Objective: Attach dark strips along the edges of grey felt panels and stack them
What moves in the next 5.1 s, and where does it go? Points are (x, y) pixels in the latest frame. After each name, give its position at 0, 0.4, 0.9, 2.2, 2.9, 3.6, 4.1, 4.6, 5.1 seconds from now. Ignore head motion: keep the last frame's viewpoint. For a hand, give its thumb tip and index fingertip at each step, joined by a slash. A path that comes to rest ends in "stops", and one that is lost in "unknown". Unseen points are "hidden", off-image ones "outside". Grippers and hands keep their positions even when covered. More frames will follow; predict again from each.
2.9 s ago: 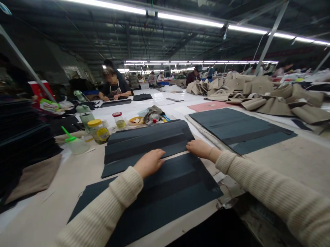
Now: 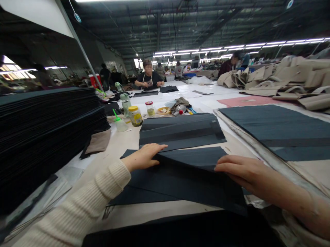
grey felt panel: (183, 175) (190, 180) (179, 180) (177, 175) (177, 175) (177, 173) (176, 166) (176, 159) (175, 164)
long dark fabric strip: (183, 177) (190, 183) (179, 180) (177, 174) (177, 174) (177, 174) (177, 164) (176, 163) (169, 165)
left hand: (156, 161)/(166, 148) (107, 163)/(111, 161) (126, 173)/(123, 162) (146, 143)/(141, 142) (136, 148)/(136, 145) (133, 157)/(130, 158) (147, 145)/(148, 141) (183, 174)/(185, 165) (144, 171)/(151, 168)
right hand: (228, 171)/(215, 172) (264, 165)/(261, 152) (224, 159)/(222, 151) (213, 144)/(209, 142) (224, 144)/(223, 143) (222, 152)/(221, 150) (222, 143)/(219, 138) (197, 172)/(195, 169) (186, 167)/(183, 169)

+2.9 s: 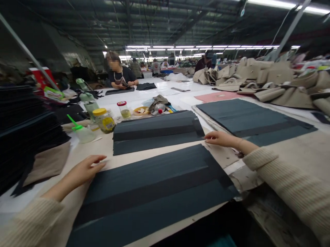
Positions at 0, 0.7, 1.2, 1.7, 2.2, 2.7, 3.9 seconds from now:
grey felt panel: (157, 189) (159, 188) (157, 179) (156, 172) (154, 178) (149, 182) (149, 179)
long dark fabric strip: (157, 190) (158, 189) (157, 178) (156, 178) (149, 180) (141, 185) (145, 175)
left hand: (107, 163)/(107, 158) (103, 176)/(99, 178) (121, 157)/(122, 152) (166, 186)/(168, 174) (117, 193)/(127, 185) (108, 198)/(114, 182) (89, 208)/(83, 176)
right hand: (205, 142)/(203, 141) (204, 150)/(202, 148) (203, 141)/(199, 136) (181, 180)/(179, 176) (169, 176)/(166, 178) (159, 184)/(161, 182) (91, 196)/(86, 198)

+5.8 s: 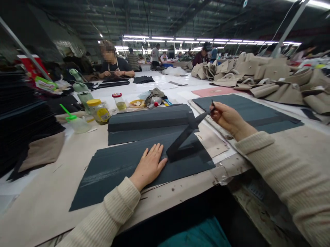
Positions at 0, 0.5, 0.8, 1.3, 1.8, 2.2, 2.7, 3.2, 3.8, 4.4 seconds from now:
long dark fabric strip: hidden (232, 135) (224, 140) (225, 140) (225, 140) (224, 140) (221, 135) (220, 137) (220, 135) (223, 132)

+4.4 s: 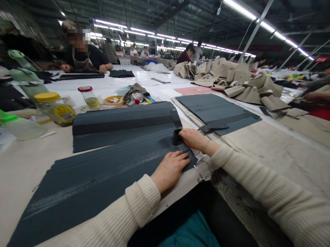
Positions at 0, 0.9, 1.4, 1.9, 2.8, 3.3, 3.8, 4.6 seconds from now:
long dark fabric strip: (205, 129) (203, 122) (204, 122) (203, 122) (198, 130) (161, 119) (122, 181) (127, 172)
left hand: (184, 166)/(191, 162) (184, 167)/(192, 162) (180, 161)/(185, 161) (182, 163)/(188, 156) (183, 166)/(190, 161) (129, 138)/(133, 135) (72, 169)/(88, 167) (36, 198)/(35, 186)
right hand: (184, 137)/(182, 138) (180, 130)/(178, 131) (193, 153)/(187, 150) (191, 166)/(187, 155) (197, 122)/(195, 132) (156, 144)/(159, 142) (183, 153)/(177, 148) (183, 158)/(179, 151)

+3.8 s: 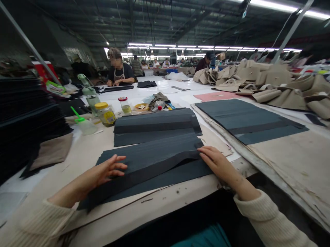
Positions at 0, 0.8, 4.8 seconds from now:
long dark fabric strip: (150, 172) (154, 166) (149, 166)
left hand: (117, 157)/(124, 158) (96, 173)/(94, 166) (103, 156)/(100, 153)
right hand: (202, 156)/(196, 151) (202, 162)/(198, 155) (194, 139)/(192, 134)

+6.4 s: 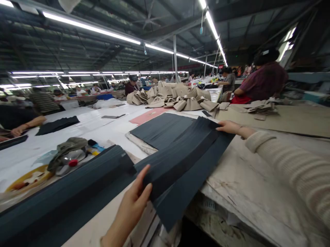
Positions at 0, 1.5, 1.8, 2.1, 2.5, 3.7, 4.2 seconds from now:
grey felt panel: (183, 161) (190, 143) (192, 144) (188, 143) stops
long dark fabric strip: (186, 163) (191, 139) (195, 140) (190, 140) (190, 144) stops
grey felt panel: (64, 202) (64, 202) (64, 202) (64, 202) (62, 214) outside outside
left hand: (150, 184)/(146, 169) (174, 156)/(178, 153) (176, 158)/(179, 158) (168, 160)/(170, 159) outside/(56, 233) unknown

